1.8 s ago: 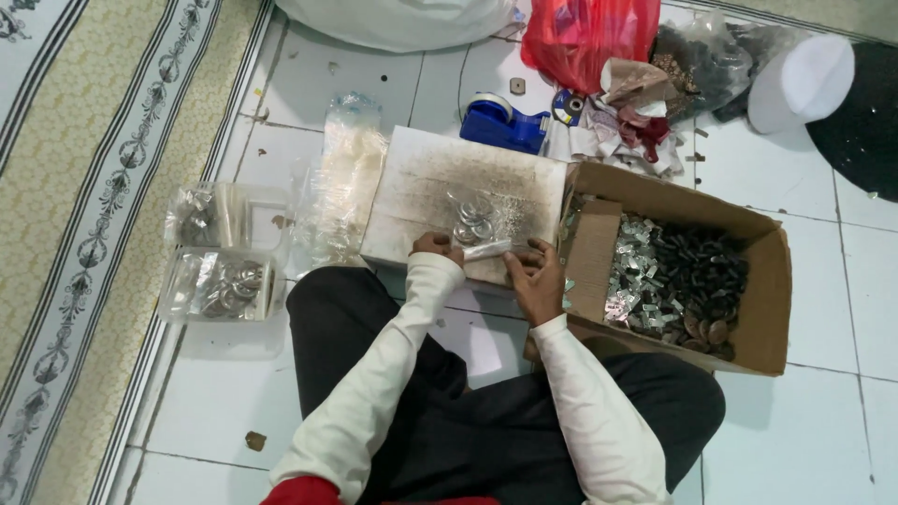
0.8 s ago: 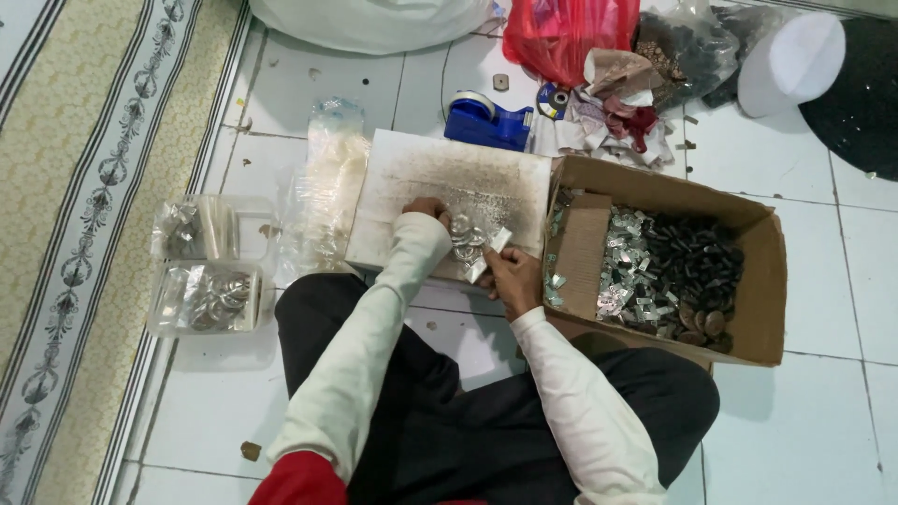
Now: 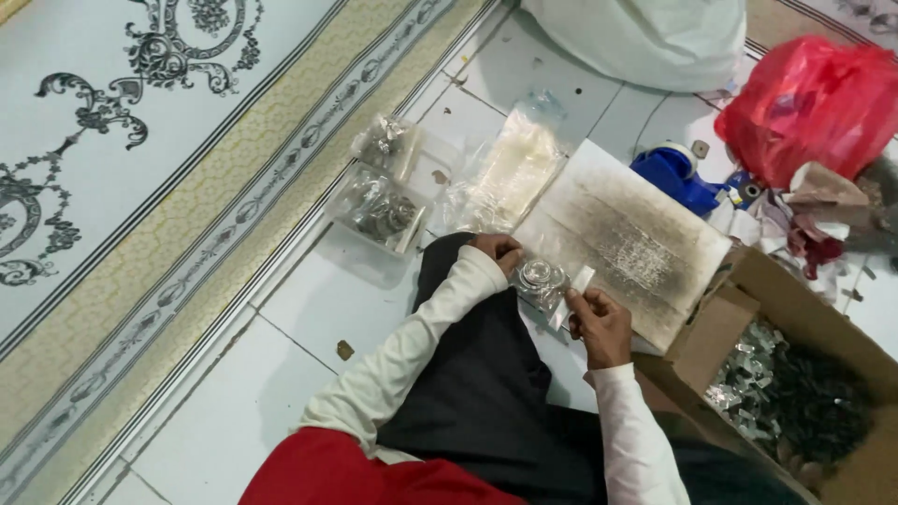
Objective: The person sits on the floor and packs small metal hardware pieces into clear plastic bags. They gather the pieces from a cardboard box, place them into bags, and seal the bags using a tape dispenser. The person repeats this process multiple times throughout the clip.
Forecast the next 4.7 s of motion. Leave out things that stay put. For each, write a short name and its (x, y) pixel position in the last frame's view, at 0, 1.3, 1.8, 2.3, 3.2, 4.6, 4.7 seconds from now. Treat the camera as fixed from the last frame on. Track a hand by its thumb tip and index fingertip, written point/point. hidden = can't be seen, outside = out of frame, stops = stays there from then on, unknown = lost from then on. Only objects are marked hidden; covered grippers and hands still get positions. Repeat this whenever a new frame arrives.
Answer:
clear plastic bag of metal discs: (544, 285) (360, 213) (371, 226) stops
left hand: (520, 255)/(521, 252) (425, 227)/(425, 212) (563, 284)/(576, 261) (559, 292)/(569, 264) (784, 432)/(794, 425) (806, 448)/(812, 450) (812, 444)/(816, 440)
right hand: (571, 292)/(573, 301) (436, 259)/(437, 251) (608, 319)/(619, 300) (611, 325)/(625, 309) (860, 450)/(847, 456) (856, 471)/(862, 485) (853, 469)/(866, 470)

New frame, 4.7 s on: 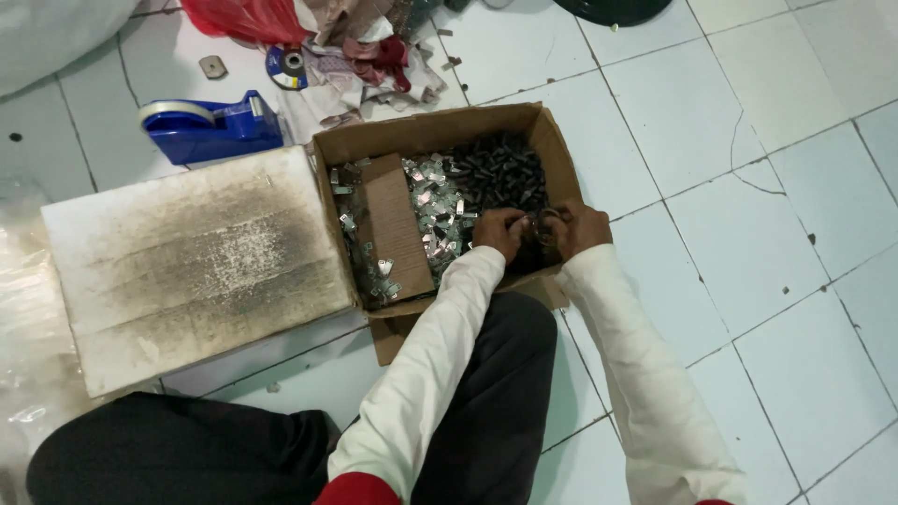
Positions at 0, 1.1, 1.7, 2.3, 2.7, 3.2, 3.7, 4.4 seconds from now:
round silver metal disc: (521, 224) (208, 261) stops
round silver metal disc: (549, 220) (238, 263) stops
round silver metal disc: hidden hidden hidden hidden (532, 228) (414, 236) (198, 260) (195, 268)
round silver metal disc: hidden hidden hidden hidden (553, 245) (468, 218) (266, 254) (252, 269)
left hand: (522, 224)/(524, 216) (288, 254)/(286, 242) (521, 226)/(510, 239) (531, 237)/(531, 233) (520, 220)/(519, 223) (410, 236)/(412, 231) (201, 257)/(181, 250) (500, 243)/(505, 236)
right hand: (548, 221)/(556, 211) (422, 218)/(416, 204) (543, 236)/(545, 226) (562, 227)/(571, 239) (565, 223)/(570, 233) (486, 214)/(484, 207) (284, 249)/(287, 233) (547, 228)/(549, 213)

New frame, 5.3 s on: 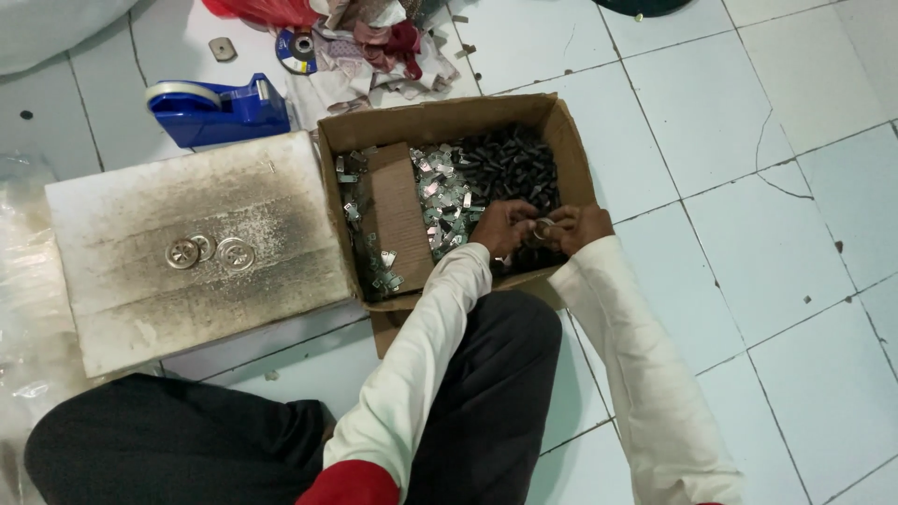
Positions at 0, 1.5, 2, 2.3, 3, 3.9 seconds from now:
round silver metal disc: hidden (504, 229) (499, 227) (395, 227) (207, 262) (207, 262)
round silver metal disc: (543, 229) (514, 233) (517, 224) (471, 221) hidden (248, 258)
left hand: (531, 224)/(534, 214) (503, 230)/(504, 215) (492, 224)/(492, 217) (386, 230)/(382, 221) (268, 248)/(250, 230) (528, 235)/(525, 238)
right hand: (546, 232)/(550, 225) (514, 239)/(515, 220) (527, 221)/(530, 216) (478, 219)/(488, 209) (390, 232)/(391, 219) (556, 228)/(560, 241)

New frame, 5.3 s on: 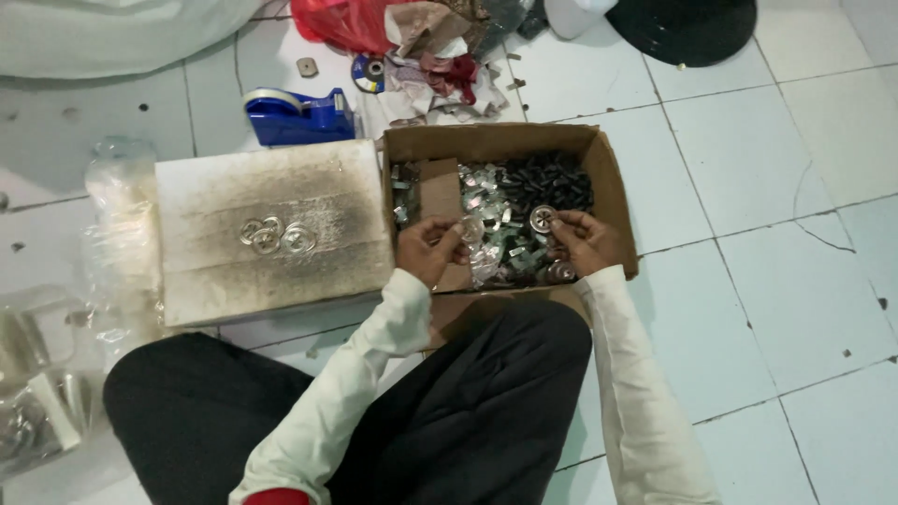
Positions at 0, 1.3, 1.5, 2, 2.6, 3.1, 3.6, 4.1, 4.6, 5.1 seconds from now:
round silver metal disc: (470, 229) (248, 251) (248, 251) (248, 251) (248, 251) (248, 251) hidden hidden hidden hidden
round silver metal disc: (543, 219) (281, 240) (281, 240) (281, 240) (281, 240) (281, 240) hidden hidden hidden hidden
round silver metal disc: hidden hidden hidden hidden (535, 248) (497, 231) (259, 249) stops
round silver metal disc: hidden hidden hidden hidden hidden (557, 222) (330, 244) (298, 250) stops
left hand: (459, 230)/(458, 225) (534, 267)/(539, 260) (538, 272)/(544, 262) (550, 261)/(553, 259) (545, 253)/(547, 248) (489, 242)/(489, 236) (265, 251)/(261, 247) (393, 254)/(394, 245) (541, 270)/(538, 268) (556, 256)/(550, 245)
right hand: (554, 226)/(558, 218) (584, 261)/(586, 252) (574, 256)/(573, 253) (582, 253)/(586, 262) (586, 245)/(600, 259) (564, 229)/(565, 221) (336, 241)/(343, 232) (497, 225)/(496, 217) (573, 266)/(572, 259) (583, 243)/(583, 239)

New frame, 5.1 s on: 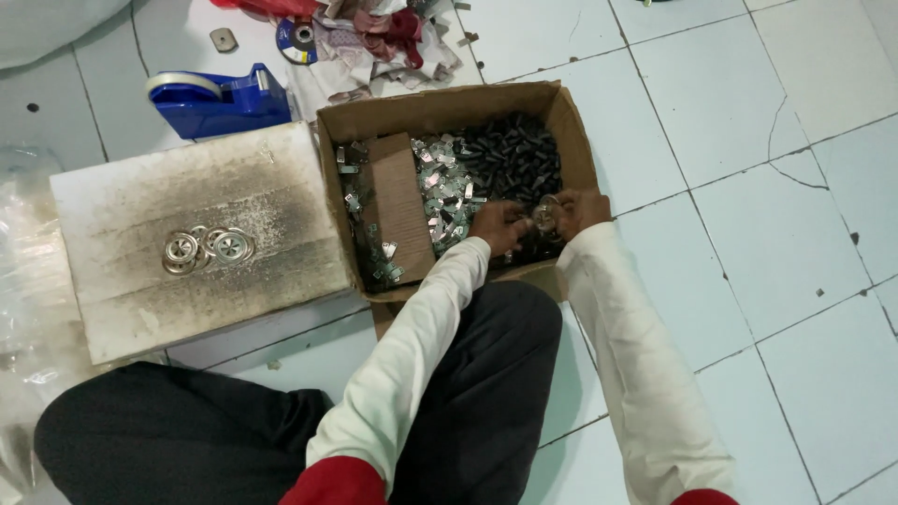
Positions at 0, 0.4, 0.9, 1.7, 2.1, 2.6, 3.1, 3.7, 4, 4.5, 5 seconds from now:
round silver metal disc: hidden (539, 212) (535, 212) (316, 231) (196, 231) (185, 228) stops
round silver metal disc: (547, 213) (561, 202) (552, 210) (396, 209) (237, 244) (237, 244) (237, 244) (237, 244) (237, 244) hidden hidden
round silver metal disc: hidden hidden hidden hidden hidden hidden hidden hidden (510, 209) (262, 258) (234, 262)
round silver metal disc: hidden hidden hidden hidden hidden hidden hidden hidden hidden (360, 213) (247, 242)
left hand: (527, 223)/(520, 210) (531, 221)/(533, 208) (529, 216)/(534, 203) (307, 236)/(304, 228) (205, 241)/(168, 228) (487, 251)/(486, 241) (518, 242)/(513, 249) (519, 226)/(520, 219) (498, 210)/(499, 202) (249, 260)/(245, 252) (210, 246)/(183, 226)
right hand: (554, 206)/(555, 202) (565, 206)/(569, 198) (558, 229)/(549, 197) (405, 207)/(412, 198) (306, 234)/(300, 217) (549, 240)/(552, 223) (555, 230)/(556, 233) (555, 209)/(562, 225) (557, 187)/(567, 195) (361, 209)/(363, 196) (334, 205)/(346, 197)

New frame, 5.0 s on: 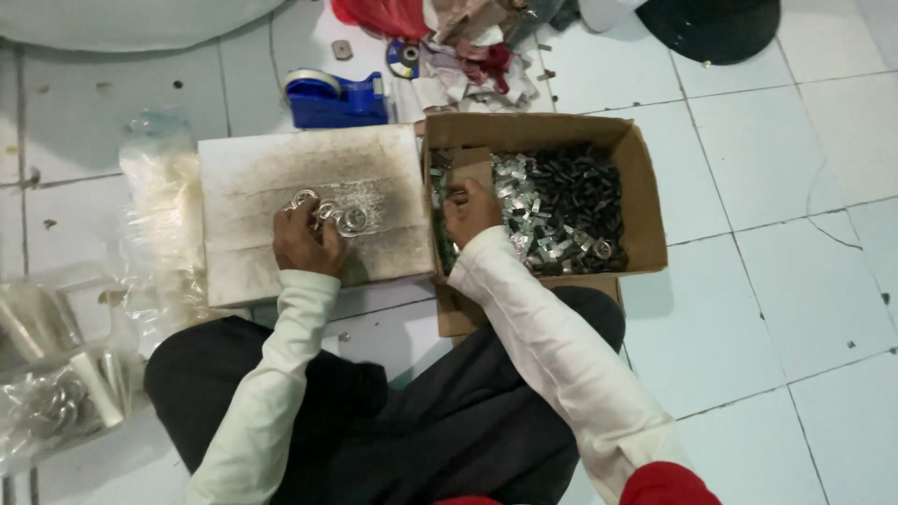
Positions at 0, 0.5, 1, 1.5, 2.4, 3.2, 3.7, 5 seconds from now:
round silver metal disc: (347, 242) (322, 242) stops
round silver metal disc: hidden hidden hidden hidden hidden (563, 243) (531, 231) (301, 229)
round silver metal disc: hidden hidden hidden hidden hidden hidden (576, 236) (327, 224)
left hand: (332, 223)/(316, 202) (562, 267)/(562, 267) (576, 263)/(580, 257) (565, 236)/(568, 234) (568, 238)/(571, 237) (569, 241)/(572, 239) (534, 232)/(527, 223) (572, 283)/(568, 273)
right hand: (442, 204)/(453, 198) (628, 263)/(623, 261) (618, 260)/(618, 258) (611, 258)/(614, 258) (618, 259)/(621, 262) (621, 262)/(623, 251) (584, 240)/(593, 230) (626, 266)/(624, 265)

